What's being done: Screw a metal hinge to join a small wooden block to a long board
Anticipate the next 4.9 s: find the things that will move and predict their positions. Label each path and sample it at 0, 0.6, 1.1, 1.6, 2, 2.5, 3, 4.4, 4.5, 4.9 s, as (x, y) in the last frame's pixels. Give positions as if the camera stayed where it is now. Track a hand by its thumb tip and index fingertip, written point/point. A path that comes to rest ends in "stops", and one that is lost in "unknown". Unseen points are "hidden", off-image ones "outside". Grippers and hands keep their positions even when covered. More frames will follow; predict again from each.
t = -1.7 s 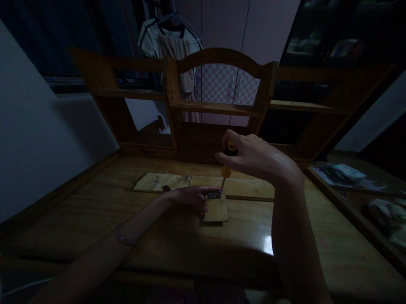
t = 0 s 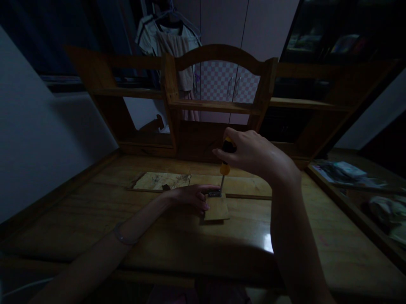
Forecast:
yellow and black screwdriver: (225, 167) (227, 167) (224, 168) (225, 168) (225, 168) (224, 168) (223, 169) (228, 153) (229, 150) (226, 157)
right hand: (219, 150)/(228, 145) (222, 151)/(228, 147) (223, 151)/(230, 148) (222, 151)/(228, 147) (221, 153)/(226, 149) (222, 153)/(223, 147) (221, 153)/(221, 147) (228, 146)/(229, 135) (231, 143)/(232, 132) (224, 148)/(230, 143)

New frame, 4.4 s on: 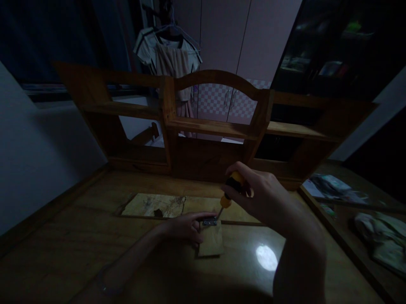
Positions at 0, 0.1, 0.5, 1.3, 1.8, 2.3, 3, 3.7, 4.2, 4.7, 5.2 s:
yellow and black screwdriver: (227, 198) (229, 197) (225, 201) (223, 201) (222, 202) (222, 201) (219, 196) stops
right hand: (227, 189)/(228, 179) (230, 188)/(233, 179) (223, 189)/(229, 185) (221, 189)/(227, 184) (219, 188)/(225, 185) (220, 188)/(224, 184) (211, 180)/(221, 177) (217, 185)/(216, 178) (220, 188)/(216, 177) (214, 183)/(220, 181) (215, 177)/(219, 180)

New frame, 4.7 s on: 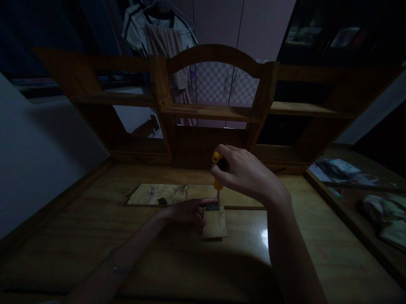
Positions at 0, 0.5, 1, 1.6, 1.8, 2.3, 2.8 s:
right hand: (213, 167)/(220, 164) (215, 160)/(219, 163) (215, 160)/(217, 162) (214, 158)/(221, 160) (217, 160)/(221, 158) (217, 160)/(218, 157) (216, 163)/(215, 156)

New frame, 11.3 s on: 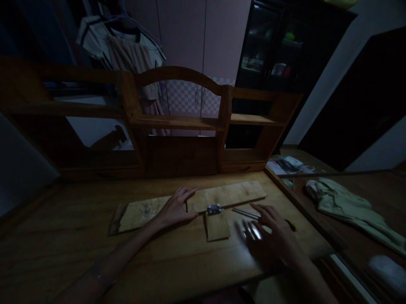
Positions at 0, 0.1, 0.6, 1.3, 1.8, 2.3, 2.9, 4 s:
small wooden block: (218, 227) (218, 227) (216, 205) (216, 214) (217, 216) (215, 203) (216, 227) (218, 224)
right hand: (256, 221)/(251, 205) (242, 226)/(229, 212) (219, 202)/(216, 195) (223, 213)/(222, 211) (226, 217)/(225, 214) (214, 195)/(217, 194) (227, 231)/(217, 219) (229, 224)/(215, 213)

